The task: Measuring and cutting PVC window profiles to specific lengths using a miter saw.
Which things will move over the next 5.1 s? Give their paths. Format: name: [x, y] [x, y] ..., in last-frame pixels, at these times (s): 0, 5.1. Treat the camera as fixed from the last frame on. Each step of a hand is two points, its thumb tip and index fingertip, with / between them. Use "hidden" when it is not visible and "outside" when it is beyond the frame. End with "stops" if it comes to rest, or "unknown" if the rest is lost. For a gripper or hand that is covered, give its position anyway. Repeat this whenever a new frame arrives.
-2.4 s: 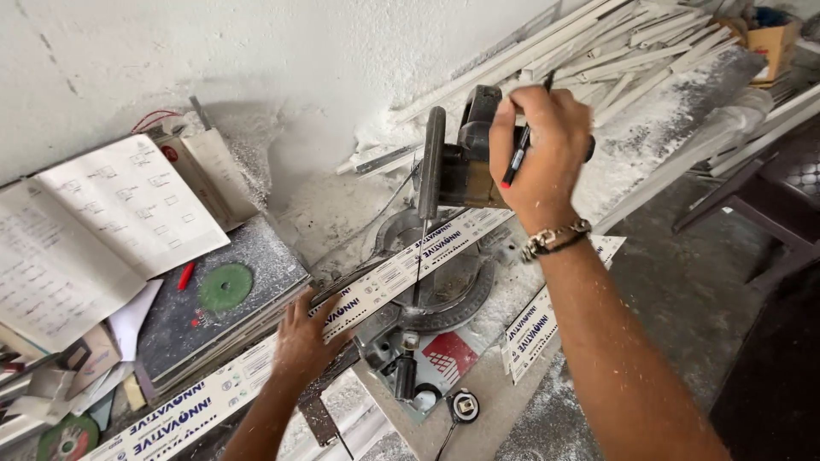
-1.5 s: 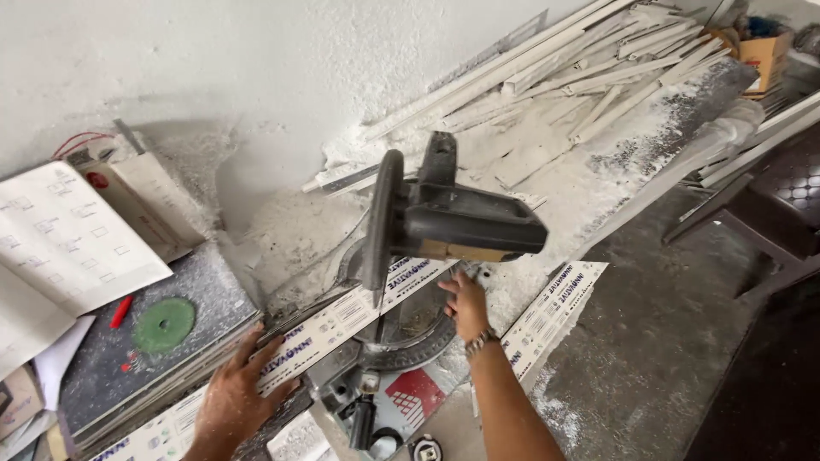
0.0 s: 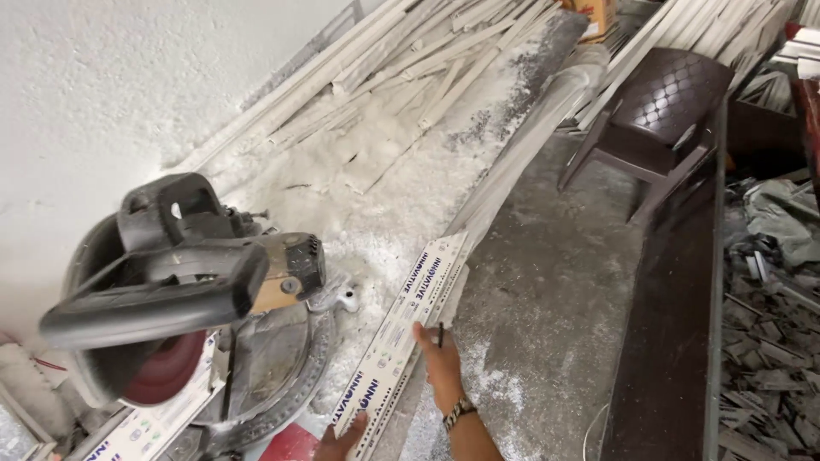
black pen with red end: [441, 336] outside
right hand: [414, 326]/[419, 336] outside

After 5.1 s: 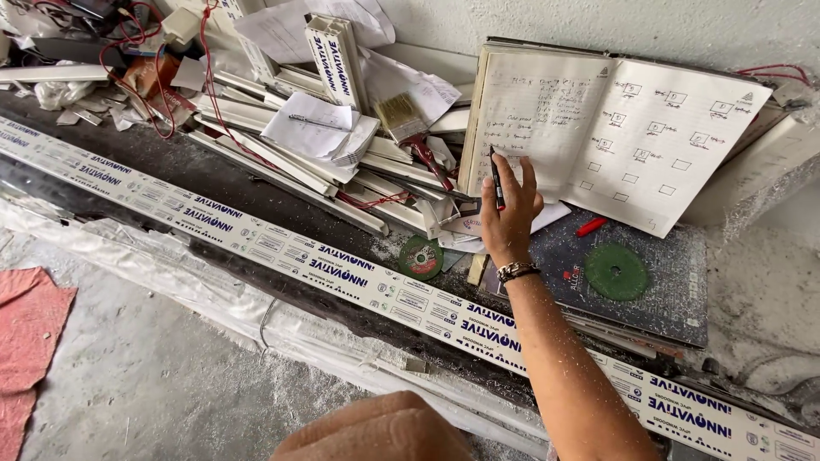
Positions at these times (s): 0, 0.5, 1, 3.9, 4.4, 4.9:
long white PVC profile: [365, 284] [365, 284] [391, 302] [90, 314] [118, 274] [479, 400]
black pen with red end: [496, 179] [494, 176] [550, 298] hidden hidden outside
right hand: [487, 182]/[497, 158] [485, 175]/[496, 154] [538, 285]/[538, 265] unknown

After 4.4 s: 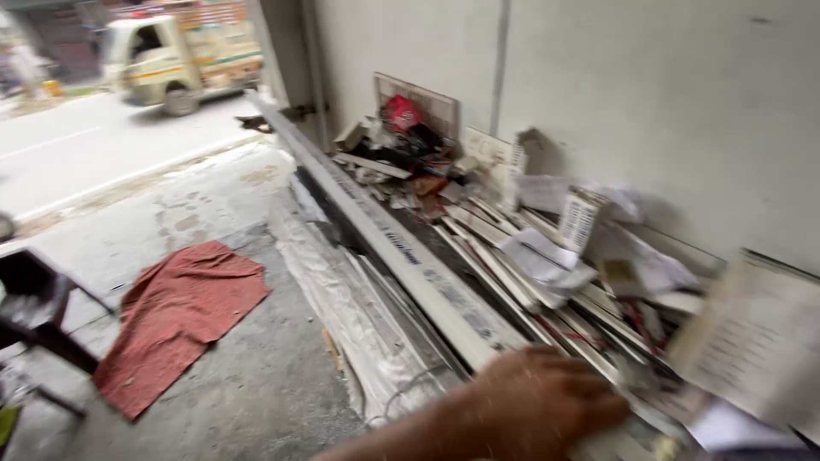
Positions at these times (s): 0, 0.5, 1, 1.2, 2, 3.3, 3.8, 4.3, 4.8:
long white PVC profile: [448, 305] outside outside outside outside outside outside outside outside
left hand: outside/[601, 418] outside outside outside outside outside outside outside outside

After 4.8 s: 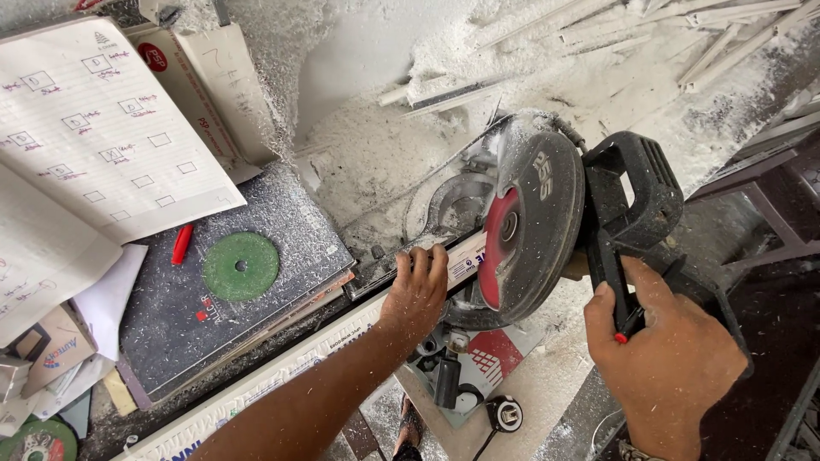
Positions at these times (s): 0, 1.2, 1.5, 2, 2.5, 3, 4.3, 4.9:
miter saw: [579, 224] [565, 240] [563, 241] [563, 249] [723, 147] [729, 213] [528, 166] [585, 188]
long white PVC profile: [307, 356] [294, 362] [287, 366] [286, 365] [302, 365] [300, 389] [441, 280] [304, 376]
black pen with red end: [634, 320] [598, 342] [594, 344] [578, 348] outside outside outside [767, 207]
left hand: [429, 297]/[428, 263] [431, 294]/[429, 262] [429, 294]/[428, 262] [432, 295]/[429, 258] [448, 289]/[427, 251] [430, 311]/[403, 287] [434, 317]/[411, 292] [407, 309]/[401, 276]
right hand: [605, 286]/[632, 264] [574, 310]/[600, 287] [571, 312]/[597, 286] [566, 311]/[588, 289] outside [818, 274]/outside outside [687, 206]/[720, 199]

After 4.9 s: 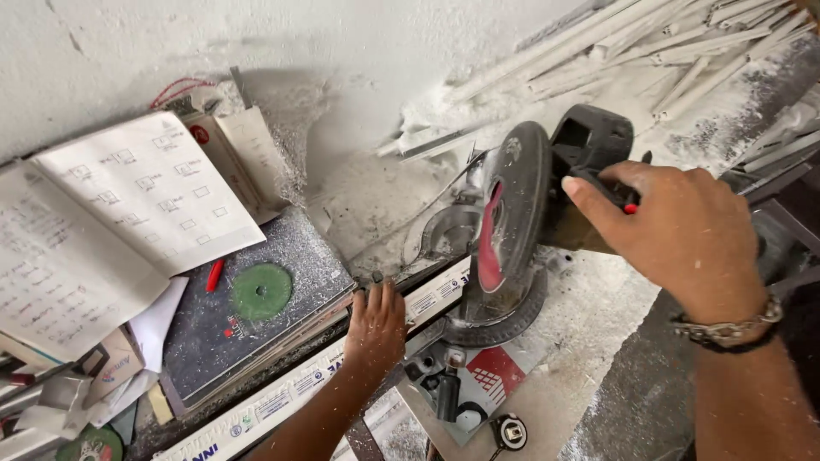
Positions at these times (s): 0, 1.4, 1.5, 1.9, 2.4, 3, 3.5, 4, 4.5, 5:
miter saw: [548, 205] [555, 228] [555, 225] [557, 226] [556, 228] [556, 235] [555, 239] [552, 242] [550, 244] [546, 246]
long white PVC profile: [307, 382] [305, 376] [303, 376] [300, 376] [302, 376] [294, 385] [281, 393] [272, 396] stops
black pen with red end: [637, 192] [604, 256] [604, 256] [605, 260] [599, 270] [596, 283] [584, 299] [576, 308] [571, 316] [568, 321]
right hand: [574, 197]/[613, 192] [563, 241]/[586, 227] [564, 241]/[585, 226] [566, 244]/[587, 229] [561, 252]/[579, 237] [558, 268]/[578, 256] [553, 282]/[571, 268] [544, 285]/[563, 273] [544, 294]/[559, 283] [535, 303]/[557, 289]

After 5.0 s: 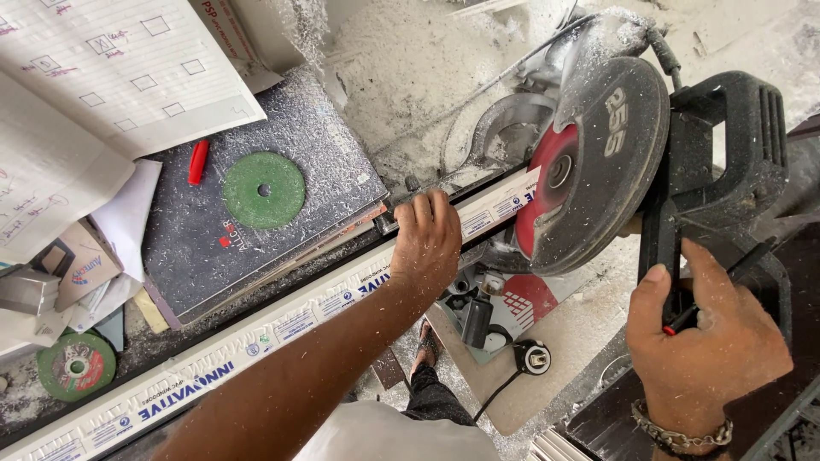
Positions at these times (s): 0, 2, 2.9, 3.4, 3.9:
miter saw: [653, 177] [668, 127] stops
long white PVC profile: [284, 323] [425, 404] outside outside [347, 352]
black pen with red end: [702, 302] hidden hidden hidden [493, 359]
left hand: [442, 238]/[429, 212] [385, 410]/[356, 396] outside outside [264, 381]/[248, 356]

